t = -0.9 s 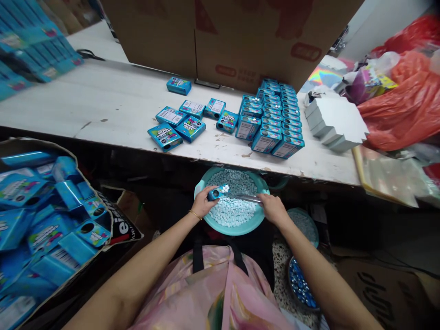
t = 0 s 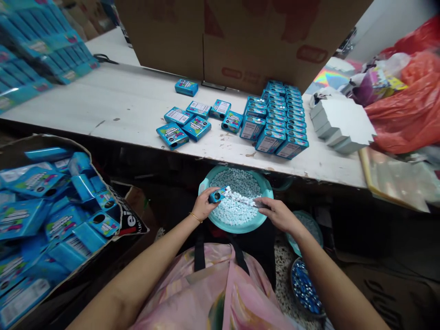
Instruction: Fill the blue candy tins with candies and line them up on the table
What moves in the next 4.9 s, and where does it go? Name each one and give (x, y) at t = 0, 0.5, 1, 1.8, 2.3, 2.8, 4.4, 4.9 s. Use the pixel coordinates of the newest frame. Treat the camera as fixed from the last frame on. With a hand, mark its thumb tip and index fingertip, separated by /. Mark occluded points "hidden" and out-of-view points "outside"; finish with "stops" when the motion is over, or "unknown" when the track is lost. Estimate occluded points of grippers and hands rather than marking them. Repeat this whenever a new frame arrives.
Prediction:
metal candy scoop: (246, 201) (243, 197) (249, 190) (250, 194) (254, 201) (255, 208) (259, 183) (243, 193)
blue candy tin: (218, 195) (220, 195) (224, 193) (228, 195) (221, 160) (248, 131) (250, 135) (250, 135)
blue candy tin: (232, 121) (232, 121) (232, 121) (232, 121) (232, 121) (232, 121) (205, 186) (204, 243)
left hand: (219, 201)/(220, 189) (221, 202)/(222, 190) (226, 200)/(223, 188) (223, 199)/(228, 189) (222, 170)/(220, 157) (243, 136)/(238, 122) (204, 178)/(211, 183) (201, 259)/(212, 231)
right hand: (259, 209)/(253, 201) (254, 202)/(249, 197) (263, 199)/(257, 189) (265, 207)/(259, 195) (267, 211)/(261, 202) (267, 217)/(261, 209) (268, 197)/(264, 189) (250, 198)/(244, 193)

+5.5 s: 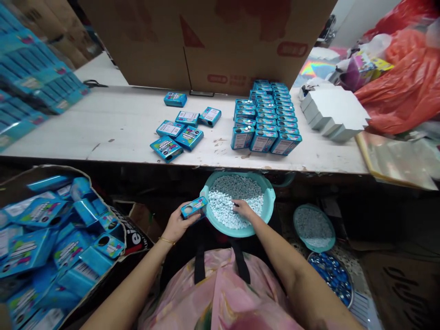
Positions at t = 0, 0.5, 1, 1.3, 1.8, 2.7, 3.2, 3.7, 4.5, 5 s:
metal candy scoop: (229, 203) (241, 195) (240, 197) (246, 203) (234, 205) (240, 201) (241, 200) (241, 199) (250, 200) (230, 205)
blue candy tin: (194, 207) (219, 196) (226, 198) (213, 193) (205, 197) (222, 201) (206, 194) (216, 198) (215, 198) (201, 192)
left hand: (199, 215)/(196, 203) (221, 203)/(218, 192) (227, 205)/(226, 194) (217, 198)/(212, 190) (210, 205)/(205, 195) (225, 205)/(223, 195) (212, 199)/(206, 191) (218, 202)/(215, 192) (218, 203)/(214, 193) (208, 198)/(201, 189)
right hand: (235, 204)/(232, 201) (254, 203)/(247, 195) (253, 199)/(250, 197) (256, 205)/(252, 202) (244, 213)/(240, 207) (256, 204)/(250, 201) unknown

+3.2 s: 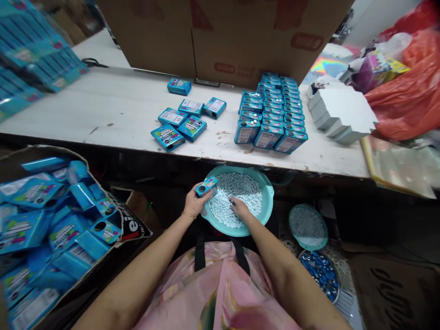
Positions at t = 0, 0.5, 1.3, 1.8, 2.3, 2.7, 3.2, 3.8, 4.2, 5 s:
metal candy scoop: (241, 195) (242, 194) (250, 196) (230, 200) (238, 199) (240, 196) (267, 195) (255, 204) (247, 205) (250, 204)
blue candy tin: (206, 187) (216, 192) (215, 191) (201, 184) (220, 195) (217, 194) (237, 157) (243, 138) stops
blue candy tin: (192, 127) (192, 127) (192, 127) (192, 127) (192, 127) (192, 127) (192, 127) (192, 127) (207, 135) (202, 187)
left hand: (212, 193)/(206, 184) (218, 196)/(215, 186) (218, 197)/(214, 186) (208, 191)/(201, 182) (222, 200)/(221, 189) (221, 200)/(218, 189) (243, 161)/(237, 151) (235, 142)/(223, 122) (208, 145)/(208, 125) (201, 191)/(197, 181)

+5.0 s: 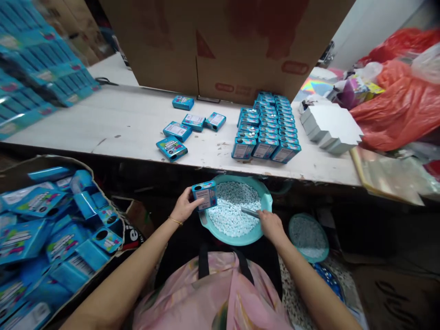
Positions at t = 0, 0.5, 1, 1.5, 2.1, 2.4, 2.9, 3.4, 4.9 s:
metal candy scoop: (250, 213) (229, 209) (240, 205) (243, 202) (228, 209) (240, 205) (235, 204) (250, 209) (248, 203)
blue candy tin: (204, 195) (194, 204) (216, 202) (221, 203) (207, 196) (210, 196) (221, 203) stops
left hand: (203, 199)/(200, 190) (193, 207)/(189, 198) (217, 208)/(217, 197) (219, 209)/(221, 198) (207, 201)/(202, 192) (210, 203)/(206, 193) (218, 210)/(220, 198) (218, 207)/(217, 196) (217, 211)/(216, 200)
right hand: (260, 218)/(256, 213) (232, 215)/(229, 208) (253, 212)/(245, 203) (257, 207)/(252, 203) (233, 218)/(229, 211) (250, 214)/(244, 205) (247, 209)/(244, 207) (259, 214)/(254, 210) (259, 210)/(254, 204)

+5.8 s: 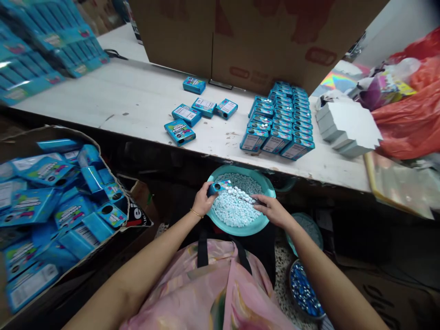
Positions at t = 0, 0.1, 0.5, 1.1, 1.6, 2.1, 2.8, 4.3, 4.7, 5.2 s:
metal candy scoop: (245, 197) (241, 195) (240, 197) (263, 193) (259, 199) (240, 203) (245, 199) (239, 201) stops
blue candy tin: (258, 126) (258, 126) (258, 126) (258, 126) (258, 126) (258, 126) (258, 126) (254, 130) (250, 124) (250, 102)
blue candy tin: (254, 140) (254, 140) (254, 140) (243, 156) (241, 150) (230, 174) (223, 190) (250, 141) (248, 135) (248, 112)
blue candy tin: (220, 188) (222, 191) (222, 194) (254, 137) (254, 137) (254, 137) (254, 137) hidden hidden hidden
row of blue candy tins: (262, 110) (262, 110) (262, 110) (262, 110) (262, 110) (262, 110) (262, 110) (262, 110) (257, 103) (255, 84)
left hand: (217, 194)/(214, 183) (220, 196)/(219, 186) (221, 199)/(223, 190) (241, 160)/(240, 148) (245, 153)/(241, 143) (227, 178)/(228, 168) (220, 195)/(225, 186) (253, 150)/(240, 125) (251, 137)/(240, 116) (250, 113)/(241, 93)
right hand: (255, 206)/(249, 197) (254, 205)/(248, 196) (251, 202)/(247, 198) (277, 205)/(272, 195) (273, 209)/(268, 198) (251, 207)/(246, 204) (260, 208)/(254, 198) (271, 129)/(274, 114) (247, 100)/(252, 94) (246, 81)/(249, 77)

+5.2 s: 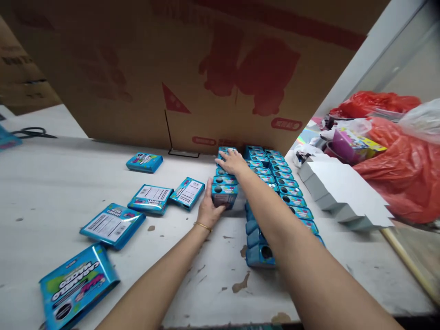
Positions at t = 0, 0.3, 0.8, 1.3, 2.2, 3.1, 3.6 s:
blue candy tin: (225, 182) (237, 177) (241, 181) stops
blue candy tin: (225, 194) (237, 189) (239, 194) stops
blue candy tin: (78, 285) (78, 285) (104, 270) outside outside outside outside
row of blue candy tins: (228, 163) (236, 160) (241, 164) stops
left hand: (228, 204)/(211, 179) (240, 199)/(222, 173) (125, 269)/(107, 240) unknown
right hand: (215, 160)/(220, 151) (228, 156)/(231, 147) outside outside outside outside outside

